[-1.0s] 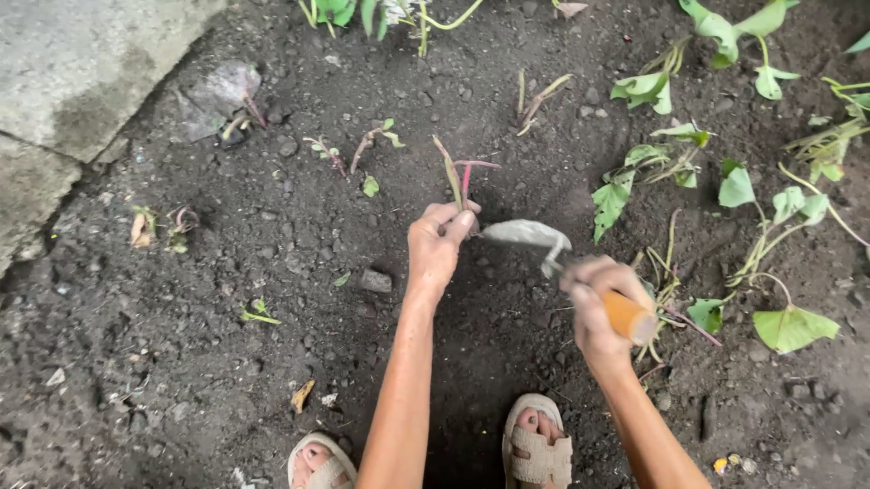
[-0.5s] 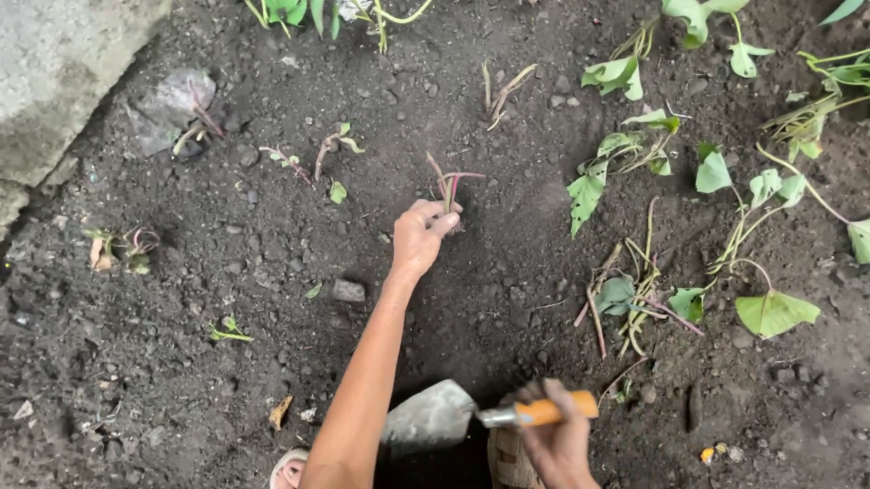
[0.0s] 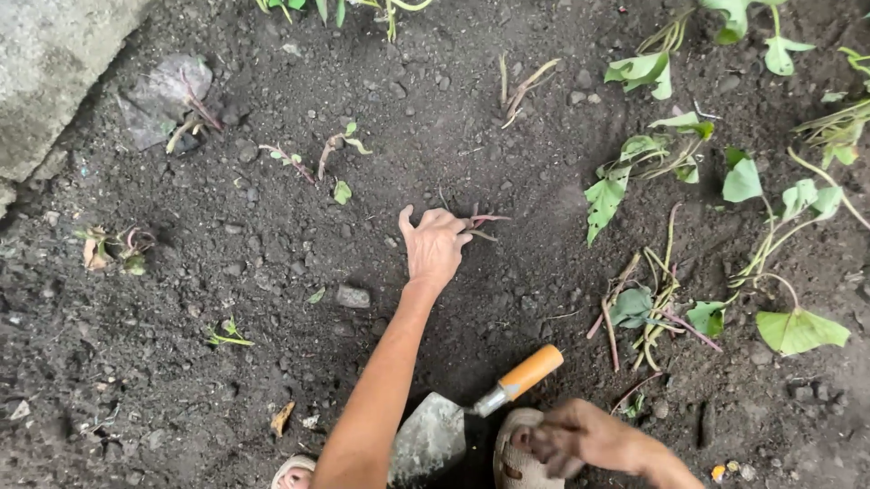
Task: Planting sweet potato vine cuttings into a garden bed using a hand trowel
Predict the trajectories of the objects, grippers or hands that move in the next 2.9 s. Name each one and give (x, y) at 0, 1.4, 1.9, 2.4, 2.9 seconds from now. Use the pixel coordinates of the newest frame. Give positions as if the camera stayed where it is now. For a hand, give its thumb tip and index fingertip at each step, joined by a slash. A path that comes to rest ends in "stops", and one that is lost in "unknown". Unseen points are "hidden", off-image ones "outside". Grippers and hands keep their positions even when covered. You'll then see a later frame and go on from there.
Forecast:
bunch of reddish sweet potato cuttings: (476, 224) (448, 234) (449, 239) stops
left hand: (463, 239)/(465, 237) (455, 239)/(449, 229) stops
right hand: (537, 434)/(522, 436) (448, 235)/(448, 229) (461, 242)/(447, 225) (457, 375)/(442, 350) (475, 225)/(471, 211)

